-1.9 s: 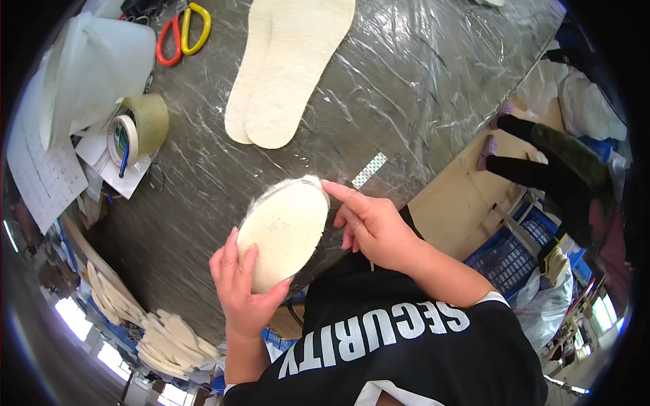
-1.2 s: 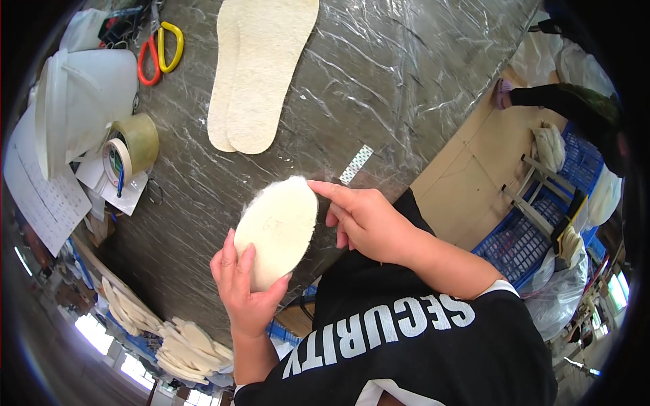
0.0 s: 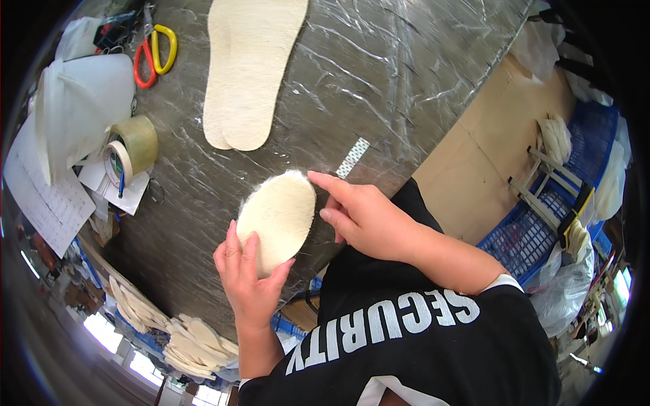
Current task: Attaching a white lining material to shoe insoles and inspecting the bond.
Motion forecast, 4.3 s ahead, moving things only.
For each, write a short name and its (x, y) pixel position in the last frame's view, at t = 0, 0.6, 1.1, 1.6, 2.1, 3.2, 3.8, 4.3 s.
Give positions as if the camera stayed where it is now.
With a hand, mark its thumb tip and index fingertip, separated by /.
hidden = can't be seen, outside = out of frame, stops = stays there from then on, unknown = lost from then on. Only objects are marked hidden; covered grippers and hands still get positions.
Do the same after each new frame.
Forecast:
cream insole with fluffy white lining: (276, 221) (274, 238) (275, 242) (277, 239) (274, 237) (254, 226) (243, 239) (241, 241)
left hand: (285, 263)/(253, 236) (302, 272)/(267, 239) (264, 264)/(247, 261) (258, 251)/(247, 251) (260, 243)/(250, 243) (214, 248)/(219, 243) (212, 259)/(208, 255) (232, 257)/(238, 248)
right hand: (329, 212)/(308, 178) (329, 245)/(270, 211) (335, 256)/(272, 212) (327, 260)/(276, 208) (324, 264)/(266, 221) (318, 208)/(256, 180) (306, 224)/(234, 203) (255, 267)/(194, 250)

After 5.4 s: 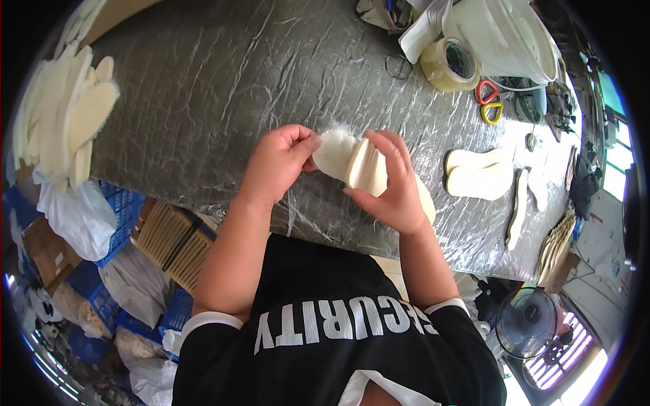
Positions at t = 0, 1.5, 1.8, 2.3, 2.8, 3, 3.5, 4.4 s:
cream insole with fluffy white lining: (370, 171) (384, 180) (384, 171) (379, 160) (383, 161) (386, 160) (387, 161) (409, 192)
left hand: (318, 139)/(321, 145) (294, 128)/(288, 131) (322, 168)/(327, 189) (364, 165)/(373, 174) (369, 160)/(375, 167) (383, 186)/(382, 192) (386, 192)/(391, 196) (399, 193)/(409, 198)
right hand: (349, 195)/(366, 133) (441, 212)/(472, 147) (398, 169)/(422, 108) (379, 183)/(400, 116) (396, 193)/(399, 138) (397, 190)/(402, 138) (390, 229)/(405, 154) (421, 248)/(433, 220)

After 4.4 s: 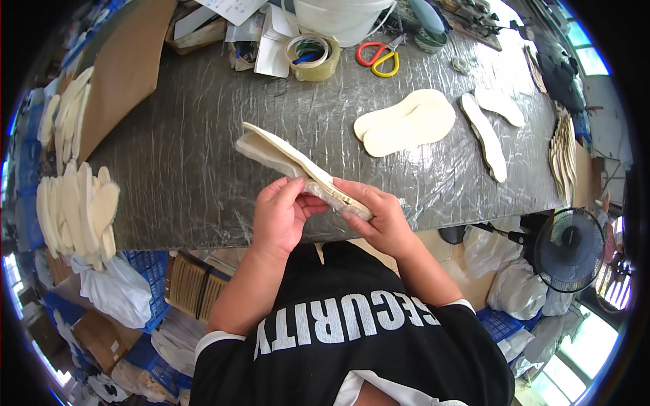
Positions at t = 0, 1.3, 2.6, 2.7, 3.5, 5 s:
cream insole with fluffy white lining: (303, 173) (344, 201) (424, 255) (436, 266) (488, 318) (500, 305)
left hand: (296, 178)/(312, 177) (357, 213)/(360, 209) (426, 269)/(432, 266) (431, 281)/(435, 277) (550, 369)/(536, 372) (578, 319)/(573, 325)
right hand: (342, 214)/(338, 184) (385, 226)/(380, 212) (429, 273)/(428, 273) (434, 289)/(434, 288) (480, 335)/(477, 335) (501, 311)/(499, 313)

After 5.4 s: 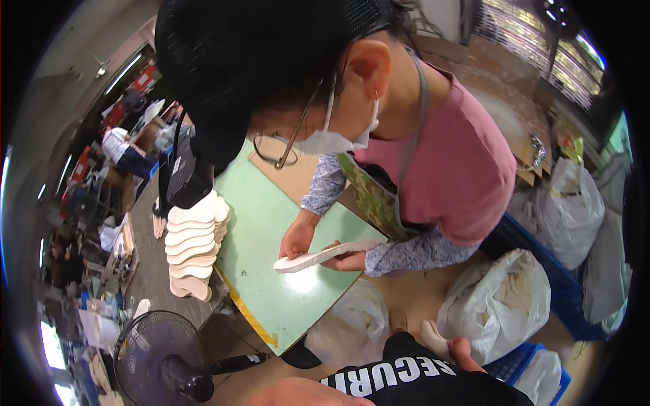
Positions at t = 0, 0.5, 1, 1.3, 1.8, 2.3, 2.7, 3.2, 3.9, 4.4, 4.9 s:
cream insole with fluffy white lining: (435, 340) (440, 313) (440, 310) (435, 302) (416, 286) (405, 296) (408, 302) (420, 302) (429, 306) (387, 320) outside
right hand: (447, 343)/(450, 346) (451, 312)/(455, 313) (446, 303)/(451, 304) (442, 294)/(446, 293) (429, 281)/(434, 281) (418, 294)/(424, 292) (420, 301)/(425, 298) (430, 301)/(435, 300) (437, 301)/(443, 301) (399, 316)/(403, 311) outside

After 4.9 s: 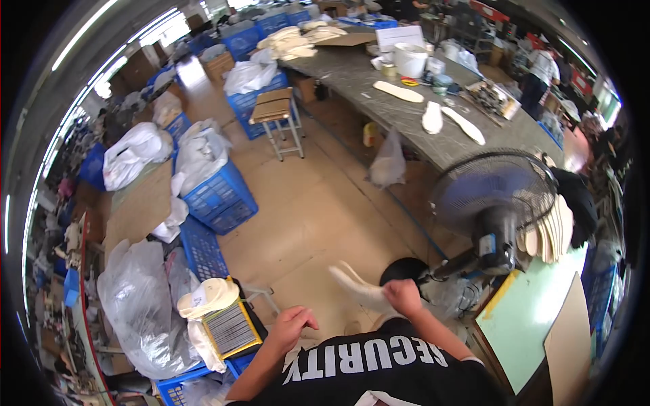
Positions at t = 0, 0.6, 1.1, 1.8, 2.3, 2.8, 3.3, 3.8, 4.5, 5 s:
cream insole with fluffy white lining: (364, 288) (344, 181) (317, 113) (315, 76) (328, 67) (334, 68) (333, 71) (333, 75) (330, 74) (344, 86)
left hand: (311, 314)/(316, 326) (297, 248)/(305, 259) (250, 190)/(256, 195) (312, 76)/(312, 71) (326, 69)/(326, 65) (331, 68)/(333, 66) (332, 70)/(333, 68) (331, 74)/(332, 71) (329, 74)/(332, 73) (336, 73)/(338, 79)
right hand: (383, 294)/(388, 293) (360, 184)/(363, 183) (335, 111)/(335, 113) (328, 83)/(331, 81) (338, 73)/(340, 72) (341, 73)/(343, 72) (338, 75)/(341, 75) (332, 78)/(336, 77) (333, 78)/(335, 77) (337, 88)/(339, 87)

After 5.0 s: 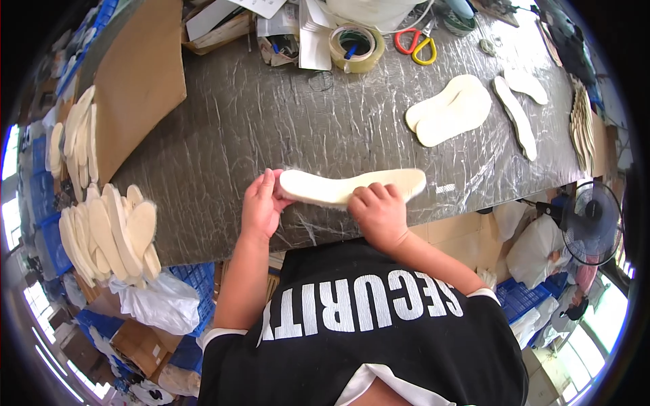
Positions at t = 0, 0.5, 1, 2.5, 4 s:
cream insole with fluffy white lining: (348, 189) (343, 184) (345, 181) (325, 195) (347, 196)
left hand: (266, 172)/(280, 173) (281, 177)/(290, 174) (299, 174)/(302, 171) (274, 190)/(276, 183) (297, 188)/(286, 176)
right hand: (356, 211)/(358, 208) (317, 199)/(313, 157) (321, 191)/(317, 158) (303, 227)/(280, 212) (362, 237)/(378, 197)

